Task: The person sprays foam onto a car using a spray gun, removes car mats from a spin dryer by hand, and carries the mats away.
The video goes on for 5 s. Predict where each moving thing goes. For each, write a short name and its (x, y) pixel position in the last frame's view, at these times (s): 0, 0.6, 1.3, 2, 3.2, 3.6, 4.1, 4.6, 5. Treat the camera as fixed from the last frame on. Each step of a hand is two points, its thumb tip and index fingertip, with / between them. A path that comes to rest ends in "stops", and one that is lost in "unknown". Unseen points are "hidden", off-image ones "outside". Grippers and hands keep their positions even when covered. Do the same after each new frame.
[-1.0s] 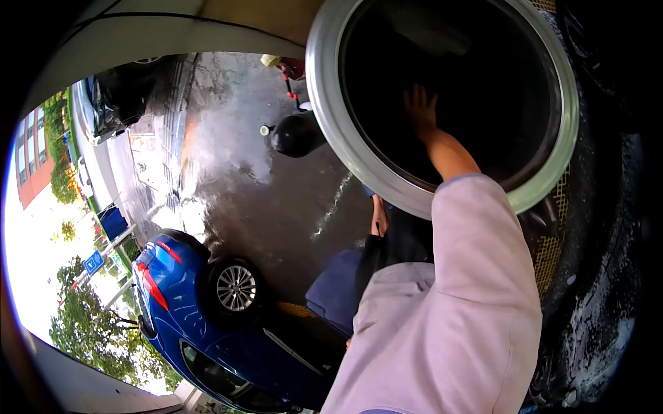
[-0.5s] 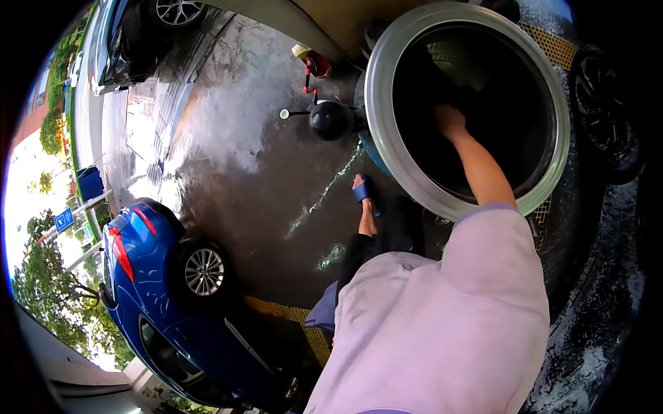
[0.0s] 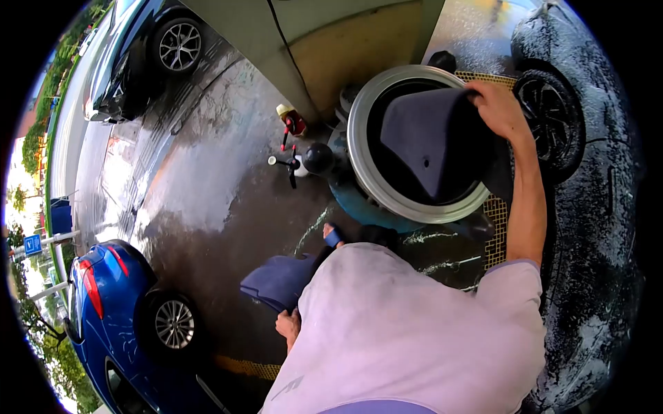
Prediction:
blue-gray car mat: (276, 282) (257, 247) (205, 325) (271, 261) (273, 344) (281, 321) (255, 326) (217, 318) (197, 316)
dark gray car mat: (435, 140) outside (253, 293) (285, 252) hidden hidden hidden hidden hidden
black car mat: hidden hidden hidden hidden hidden (414, 159) (458, 162) (159, 200) (158, 191)
left hand: (295, 308)/(289, 315) (252, 304)/(246, 303) (228, 319)/(230, 318) (268, 312)/(264, 313) (300, 375)/(297, 381) (308, 351)/(305, 358) (275, 339)/(274, 346) (225, 331)/(226, 338) (211, 327)/(213, 334)

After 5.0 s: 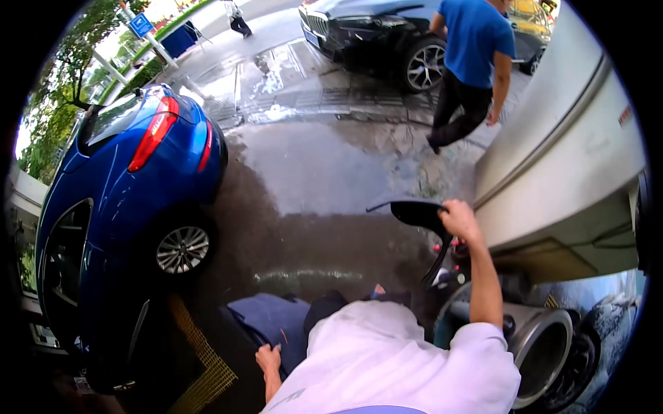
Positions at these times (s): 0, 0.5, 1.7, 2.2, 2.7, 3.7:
blue-gray car mat: (269, 321) (251, 289) (258, 186) (248, 155) (245, 107) (220, 75)
black car mat: (425, 223) (396, 202) (377, 150) (351, 123) (317, 80) (277, 49)
left hand: (279, 346)/(272, 352) (265, 308)/(260, 311) (270, 203)/(265, 208) (261, 163)/(260, 167) (252, 114)/(248, 118) (227, 73)/(225, 75)
right hand: (439, 212)/(444, 211) (425, 202)/(433, 212) (390, 148)/(395, 152) (364, 120)/(369, 123) (325, 75)/(329, 77) (278, 46)/(281, 47)

